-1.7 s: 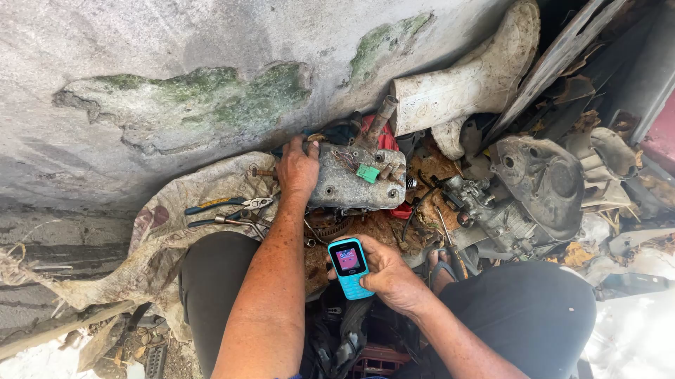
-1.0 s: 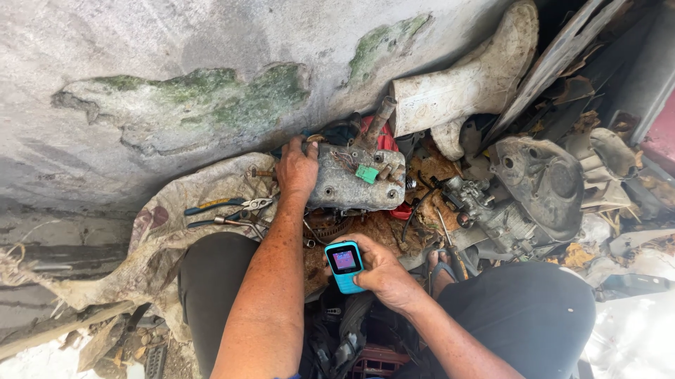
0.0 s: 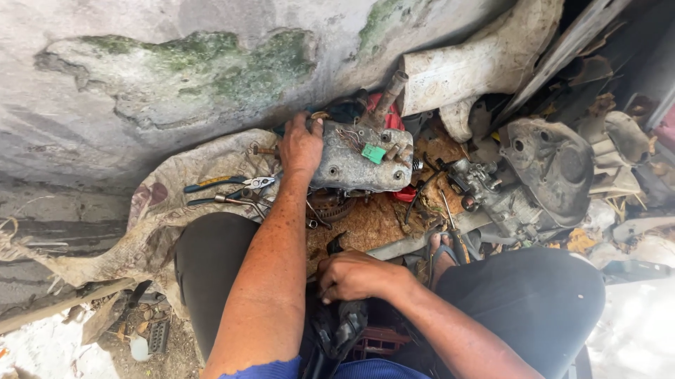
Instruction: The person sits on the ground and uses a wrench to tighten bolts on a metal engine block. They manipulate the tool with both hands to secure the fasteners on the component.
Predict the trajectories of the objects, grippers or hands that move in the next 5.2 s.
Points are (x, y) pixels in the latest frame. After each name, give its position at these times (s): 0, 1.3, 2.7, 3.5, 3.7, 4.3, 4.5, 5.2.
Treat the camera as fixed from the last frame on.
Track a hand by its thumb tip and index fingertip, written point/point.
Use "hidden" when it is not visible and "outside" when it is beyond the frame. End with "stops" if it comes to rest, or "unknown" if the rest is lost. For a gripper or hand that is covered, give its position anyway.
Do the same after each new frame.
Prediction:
screwdriver with black and yellow handle: (454, 232) (454, 232) (393, 150) (364, 124) (357, 117) (351, 169) (355, 167) (364, 156)
left hand: (317, 120)/(310, 115) (308, 120)/(302, 119) (293, 115)/(297, 115) stops
right hand: (320, 303)/(319, 298) (426, 217)/(435, 223) (406, 164)/(405, 145) (341, 109)/(344, 107) (364, 114)/(363, 113) (360, 188)/(360, 176) (362, 189)/(363, 173) (380, 180)/(374, 169)

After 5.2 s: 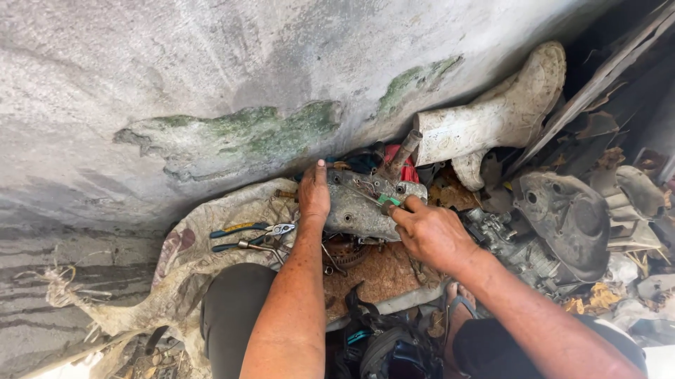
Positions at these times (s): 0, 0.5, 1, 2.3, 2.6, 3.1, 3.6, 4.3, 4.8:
grey metal engine block: (371, 204) (371, 204) (371, 204) (361, 207) (353, 203) (358, 200) stops
screwdriver with black and yellow handle: (385, 205) (400, 199) (408, 212) (435, 210) (434, 192) (437, 199) (435, 252) (427, 252) (427, 252)
green connector with wires: (389, 200) (389, 200) (389, 200) (389, 200) (389, 200) (389, 200) hidden hidden (366, 265)
left hand: (316, 163)/(328, 167) (318, 164)/(331, 168) (323, 164)/(330, 166) (324, 184)/(315, 175) (305, 187)/(294, 180) (315, 183)/(296, 177) (314, 182)/(293, 173) (305, 183)/(292, 173) (310, 181)/(294, 172)
right hand: (401, 230)/(395, 219) (413, 215)/(399, 207) (415, 245)/(423, 215) (425, 208)/(419, 209) (420, 191)/(423, 189) (418, 197)/(423, 202) (426, 264)/(431, 271) (390, 246)/(393, 249) (387, 259)/(387, 259)

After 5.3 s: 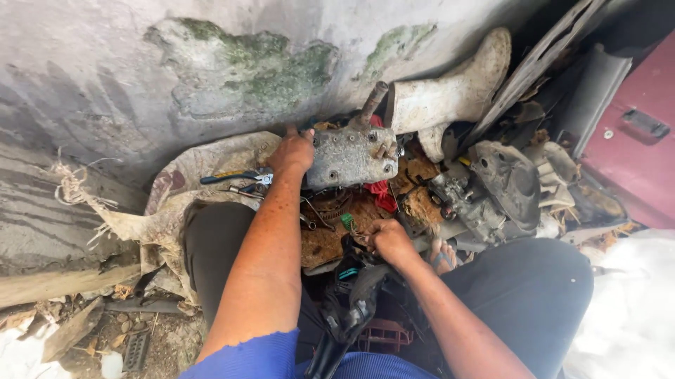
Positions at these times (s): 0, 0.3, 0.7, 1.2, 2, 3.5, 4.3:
grey metal engine block: (349, 158) (346, 156) (342, 155) (342, 152) (340, 147) (337, 154) (339, 156)
screwdriver with black and yellow handle: (398, 219) (398, 219) (398, 219) (398, 219) hidden hidden (413, 154)
green connector with wires: (347, 221) (346, 206) (345, 183) (352, 174) stops
left hand: (310, 130)/(293, 128) (304, 127)/(289, 126) (295, 125)/(283, 125) (293, 121)/(283, 131) stops
right hand: (366, 239)/(364, 239) (328, 216)/(327, 213) (340, 235)/(333, 212) (320, 237)/(313, 209) (361, 193)/(361, 185) (391, 234)/(389, 237) (416, 186)/(419, 157)

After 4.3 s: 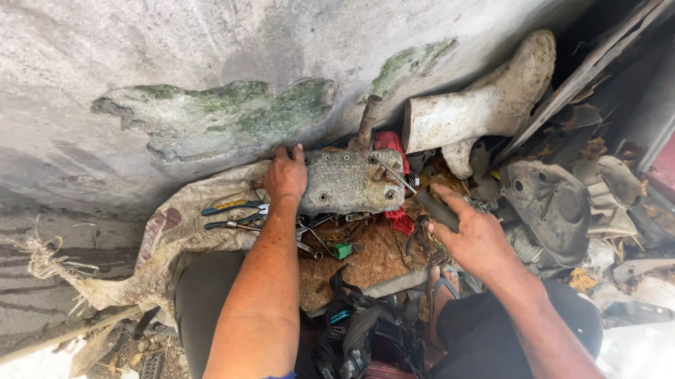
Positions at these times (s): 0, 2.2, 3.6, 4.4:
screwdriver with black and yellow handle: (422, 196) (397, 243) stops
silver ring wrench: hidden hidden (385, 194) (401, 175)
right hand: (424, 233)/(430, 196) (310, 242)/(314, 239) (389, 209)/(379, 194) (405, 186)/(395, 172)

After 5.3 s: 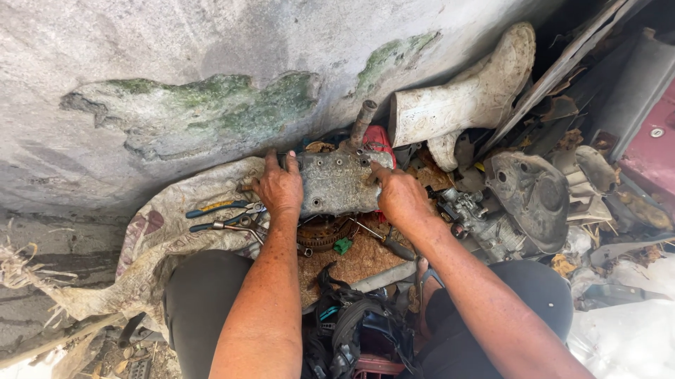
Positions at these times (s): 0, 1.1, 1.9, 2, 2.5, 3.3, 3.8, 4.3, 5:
silver ring wrench: (377, 172) (386, 170) (385, 167) (385, 167) (390, 160) (390, 156) (417, 139) (402, 141) (380, 144)
right hand: (381, 186)/(372, 175) (392, 173)/(378, 164) (389, 181)/(386, 179) (394, 175)/(378, 161) (388, 160)/(391, 159) (392, 169)/(381, 168) (415, 144)/(411, 142) (369, 153)/(370, 154) (378, 153)/(375, 157)

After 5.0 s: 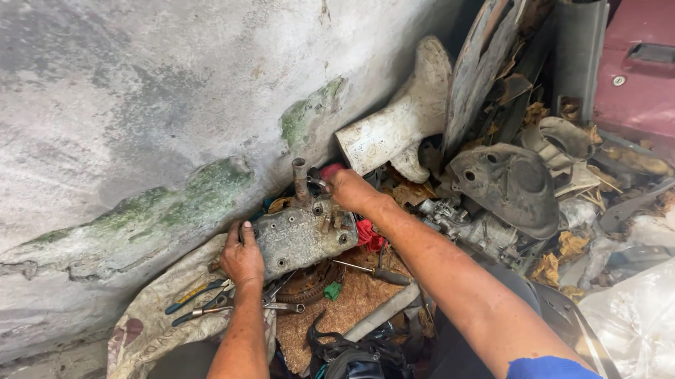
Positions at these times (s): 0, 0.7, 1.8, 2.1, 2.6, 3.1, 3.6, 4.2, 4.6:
silver ring wrench: (328, 187) hidden (338, 225) (315, 240) (346, 200) (259, 234) (263, 216) (263, 213) (295, 229)
left hand: (244, 223)/(241, 221) (249, 227)/(238, 232) (251, 228)/(240, 232) (251, 229)/(238, 231) (253, 228)/(239, 231) (254, 236)/(241, 233) (250, 239)/(243, 238) (245, 235)/(243, 233) (241, 231)/(239, 232)
right hand: (327, 197)/(328, 200) (329, 199)/(330, 203) (324, 212)/(323, 214) (309, 222)/(311, 225) (339, 202)/(340, 199) (258, 225)/(262, 223) (266, 210)/(261, 211) (264, 211)/(258, 210) (290, 230)/(289, 227)

